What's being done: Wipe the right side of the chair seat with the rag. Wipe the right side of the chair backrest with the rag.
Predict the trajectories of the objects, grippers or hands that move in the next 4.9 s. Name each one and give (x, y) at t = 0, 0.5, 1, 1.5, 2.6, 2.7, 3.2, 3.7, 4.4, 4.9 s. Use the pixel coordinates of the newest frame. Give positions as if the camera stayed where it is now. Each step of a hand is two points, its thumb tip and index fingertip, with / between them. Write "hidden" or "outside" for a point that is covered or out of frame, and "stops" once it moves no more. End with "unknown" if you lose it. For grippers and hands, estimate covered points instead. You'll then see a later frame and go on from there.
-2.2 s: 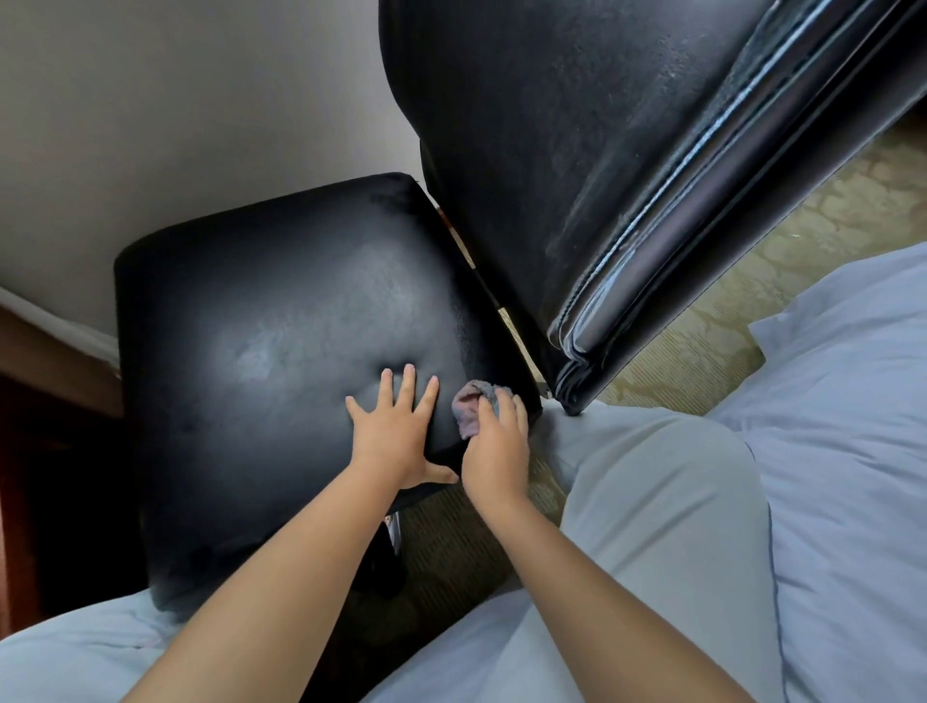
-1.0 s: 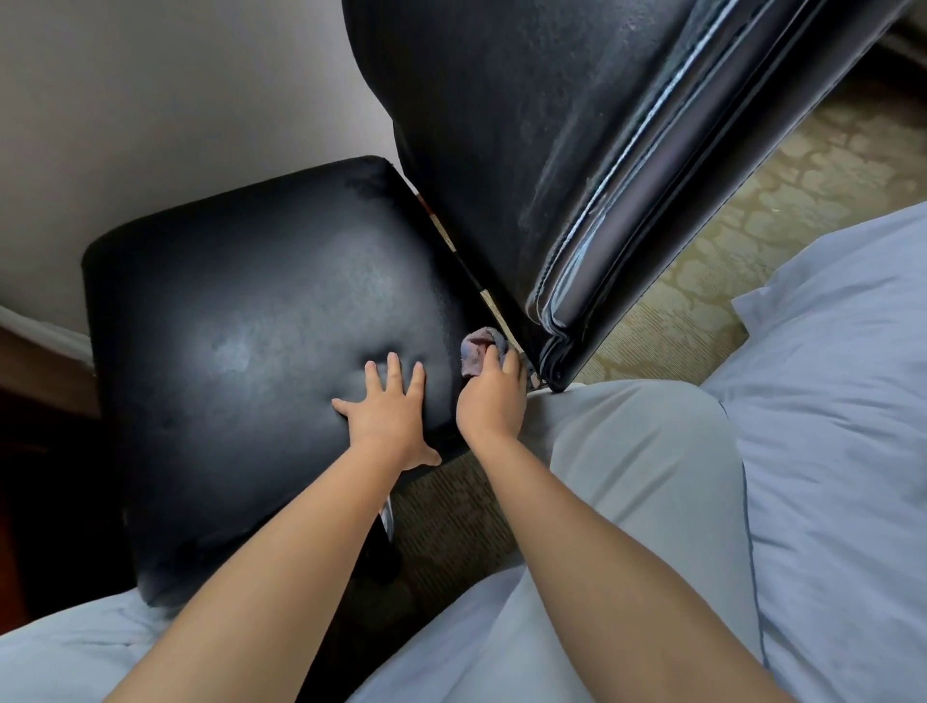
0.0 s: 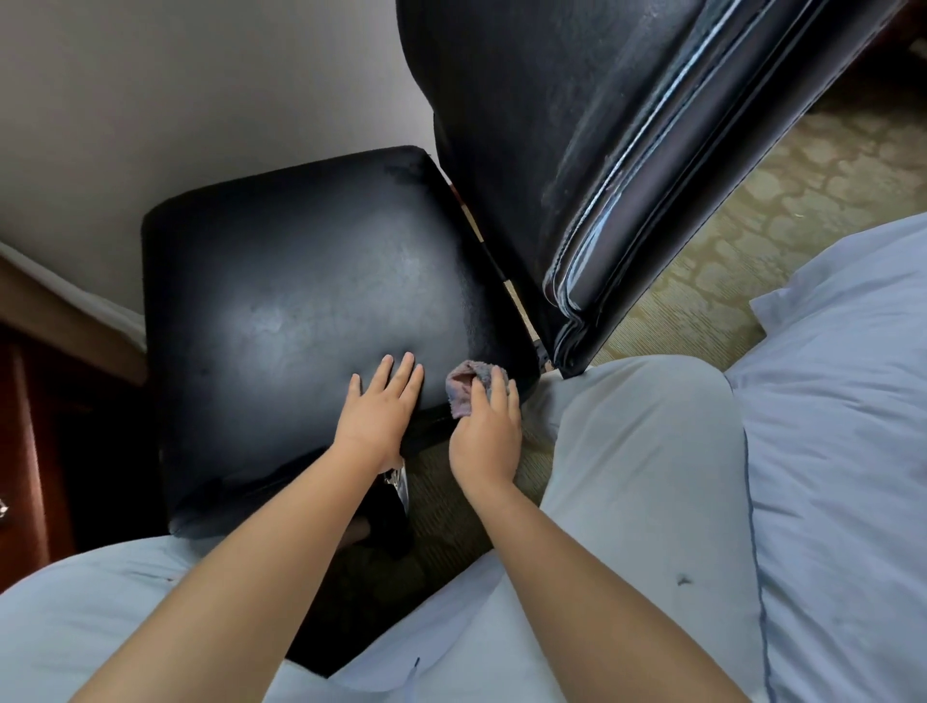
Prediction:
small purple-grey rag: (469, 386) (467, 403) (442, 415) (485, 431) (493, 400) (497, 392) (519, 406) (555, 378) stops
left hand: (397, 456)/(414, 359) (378, 454)/(387, 378) (358, 454)/(373, 386) (411, 428)/(413, 393) (484, 346)/(499, 353) (486, 340)/(505, 346) (522, 377)/(516, 356) (555, 373)/(548, 354) (563, 364)/(557, 351) (553, 364)/(550, 350)
right hand: (477, 412)/(482, 368) (484, 428)/(476, 382) (461, 436)/(445, 400) (499, 424)/(504, 387) (576, 351)/(588, 333) (580, 345)/(593, 326) (595, 363)/(604, 321) (576, 396)/(568, 343) (596, 384)/(603, 325) (609, 361)/(595, 325)

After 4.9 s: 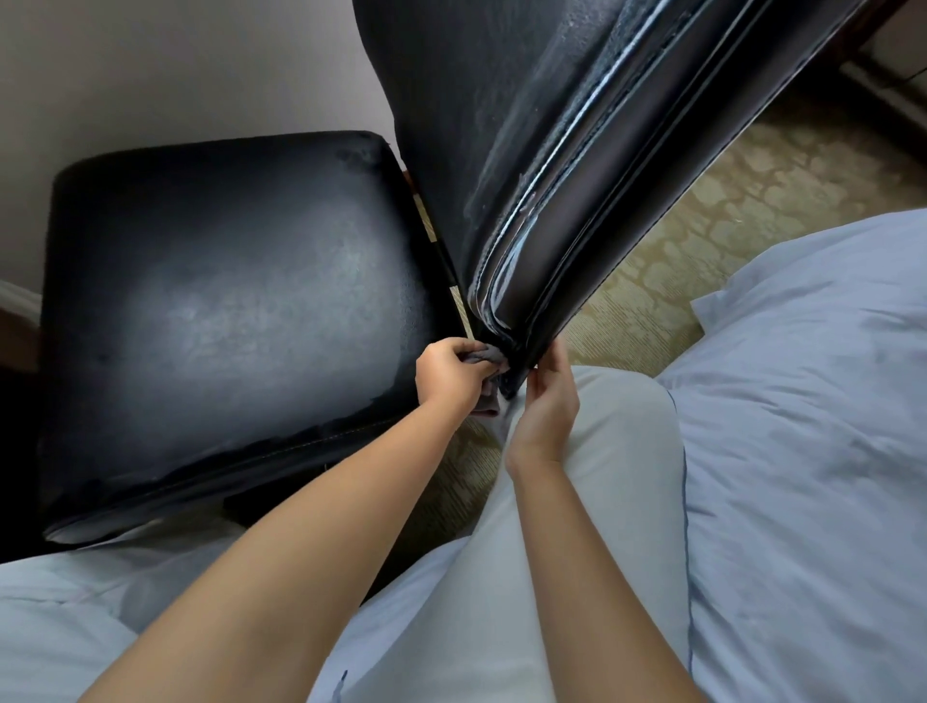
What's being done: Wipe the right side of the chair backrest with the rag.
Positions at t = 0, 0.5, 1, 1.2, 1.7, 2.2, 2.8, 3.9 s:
small purple-grey rag: (488, 375) (495, 374) (494, 377) (486, 374) (495, 391) (498, 377) (473, 357) (505, 393)
left hand: (493, 365)/(490, 350) (495, 360)/(491, 343) (494, 363)/(493, 352) (487, 366)/(493, 350) (497, 376)/(492, 366) (488, 376)/(491, 370) (479, 325)/(480, 317) (520, 347)/(512, 337)
right hand: (545, 365)/(533, 328) (538, 368)/(532, 329) (536, 366)/(539, 327) (546, 355)/(533, 323) (553, 352)/(531, 331) (553, 351)/(540, 322) (557, 350)/(539, 328) (550, 342)/(523, 332)

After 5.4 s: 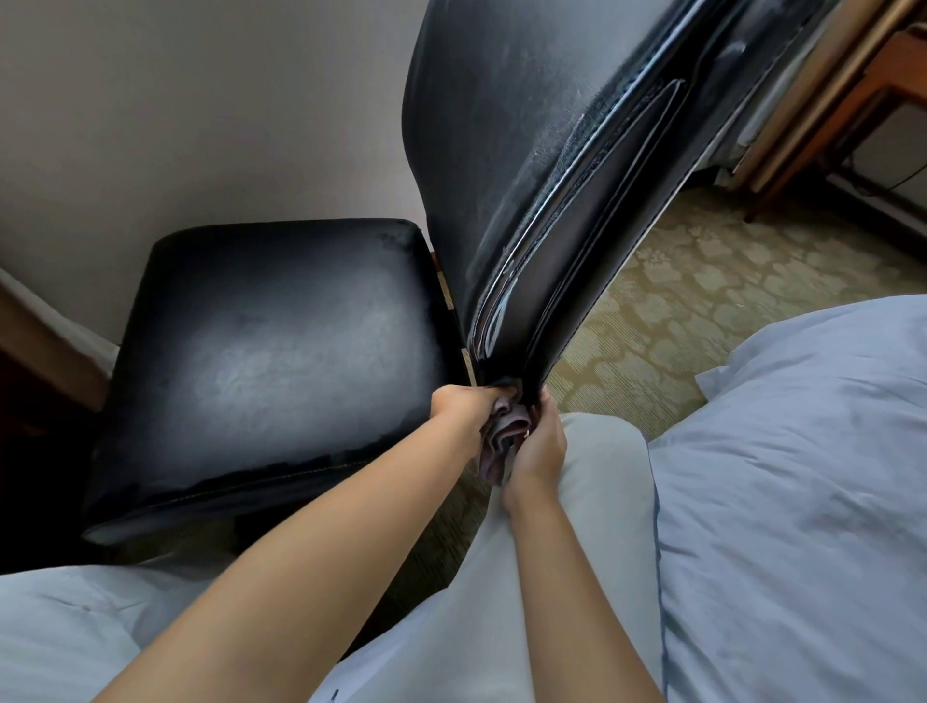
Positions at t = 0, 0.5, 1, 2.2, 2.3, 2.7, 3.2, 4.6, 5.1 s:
small purple-grey rag: (504, 435) (529, 417) (484, 399) (456, 345) (463, 336) (458, 371) (469, 318) (469, 327) (469, 368)
left hand: (514, 390)/(503, 401) (530, 378)/(523, 379) (487, 383)/(487, 376) (469, 330)/(460, 316) (476, 319)/(461, 289) (468, 355)/(469, 349) (475, 298)/(477, 286) (472, 298)/(472, 286) (474, 349)/(473, 335)
right hand: (540, 391)/(517, 385) (560, 398)/(526, 384) (549, 367)/(566, 350) (545, 382)/(547, 332) (539, 380)/(544, 331) (527, 374)/(536, 330) (526, 371)/(531, 329) (512, 400)/(508, 365) (508, 405)/(502, 377)

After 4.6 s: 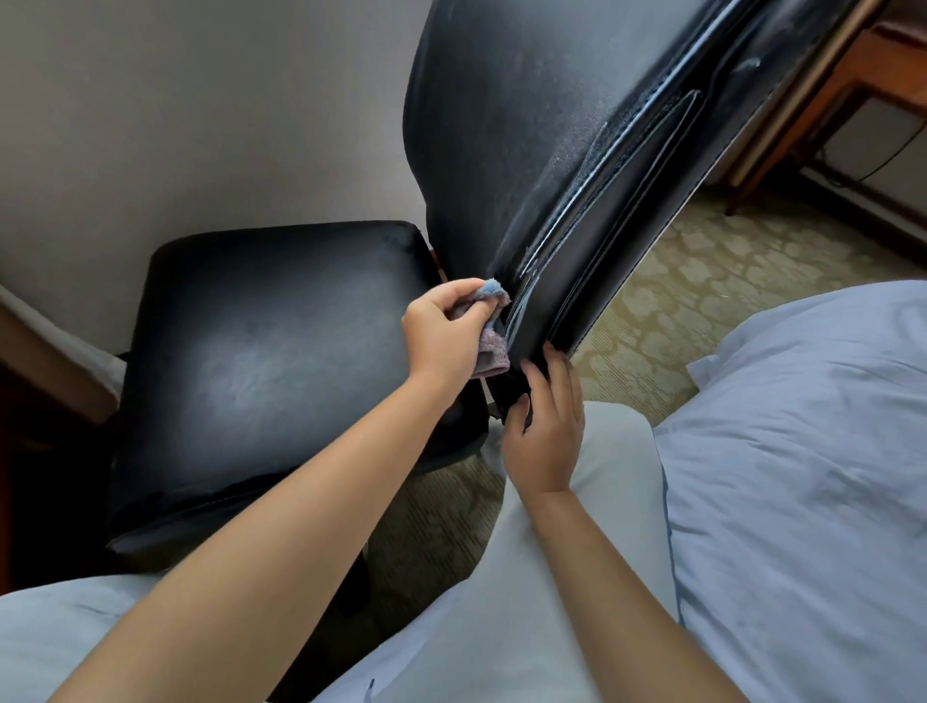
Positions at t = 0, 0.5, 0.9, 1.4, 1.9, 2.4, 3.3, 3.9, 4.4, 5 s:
small purple-grey rag: (490, 325) (488, 364) (508, 317) (496, 339) (479, 379) (491, 371) (512, 393) (499, 375) (506, 323) (499, 342)
left hand: (491, 297)/(491, 285) (492, 346)/(490, 333) (513, 291)/(507, 279) (496, 326)/(496, 308) (485, 357)/(484, 346) (500, 344)/(494, 338) (529, 379)/(527, 376) (504, 344)/(505, 340) (519, 308)/(512, 303) (516, 324)/(506, 331)
right hand: (531, 393)/(525, 360) (527, 399)/(518, 372) (528, 400)/(523, 373) (529, 407)/(527, 374) (538, 397)/(536, 375) (547, 401)/(559, 372) (535, 407)/(563, 361) (533, 406)/(551, 369) (525, 400)/(545, 361) (519, 399)/(537, 361)

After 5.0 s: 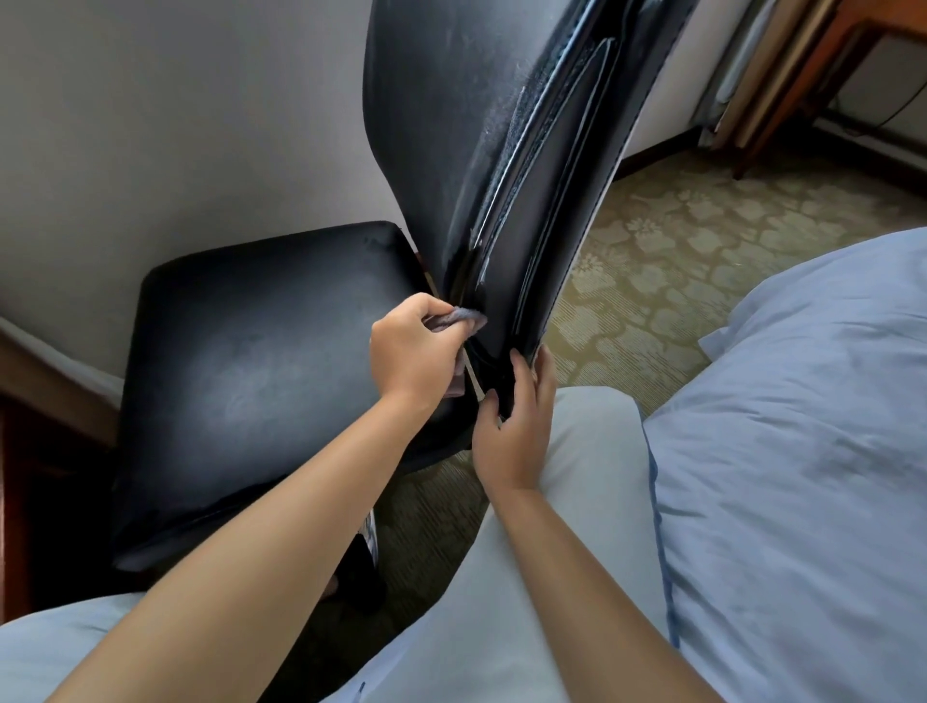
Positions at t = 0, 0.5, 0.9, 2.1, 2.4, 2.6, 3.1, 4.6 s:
small purple-grey rag: (459, 333) (470, 285) (473, 272) (480, 253) (467, 281) (491, 219) (470, 264) (527, 121)
left hand: (476, 313)/(464, 321) (482, 266)/(471, 272) (480, 251)/(474, 262) (488, 244)/(478, 247) (479, 266)/(469, 272) (501, 198)/(484, 205) (482, 251)/(470, 253) (552, 90)/(538, 87)
right hand: (493, 390)/(508, 349) (490, 391)/(513, 347) (490, 391)/(513, 347) (489, 390)/(516, 348) (488, 391)/(512, 347) (488, 390)/(507, 345) (532, 311)/(562, 267) (578, 212)/(612, 179)

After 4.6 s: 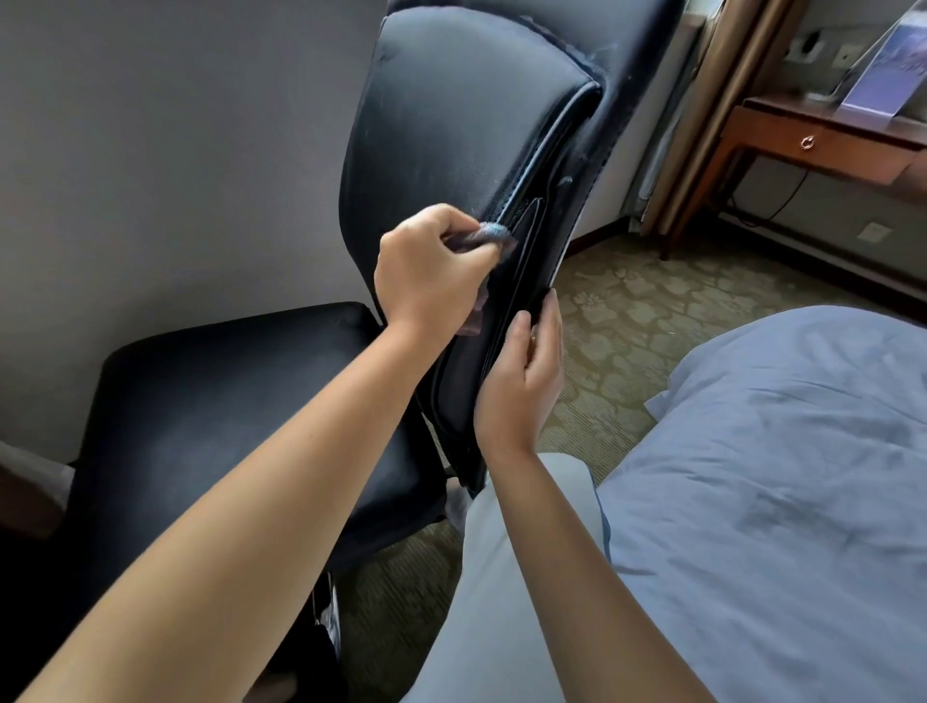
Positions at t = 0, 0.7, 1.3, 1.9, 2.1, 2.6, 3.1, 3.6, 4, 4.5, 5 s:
small purple-grey rag: (482, 252) (457, 306) (512, 210) (470, 279) (501, 216) (502, 224) (467, 286) (506, 209) (492, 248) (506, 200) (488, 255)
left hand: (501, 232)/(490, 231) (470, 295)/(461, 300) (527, 190)/(519, 192) (484, 267)/(473, 269) (521, 197)/(505, 202) (509, 213)/(500, 212) (477, 278)/(467, 276) (531, 186)/(510, 196) (495, 241)/(501, 225) (519, 186)/(521, 170) (486, 250)/(500, 228)
right hand: (526, 318)/(550, 289) (514, 320)/(551, 294) (512, 318)/(551, 291) (508, 323)/(546, 295) (509, 323)/(547, 294) (510, 324)/(547, 295) (506, 327)/(547, 297) (505, 325)/(547, 296) (506, 328)/(549, 298) stops

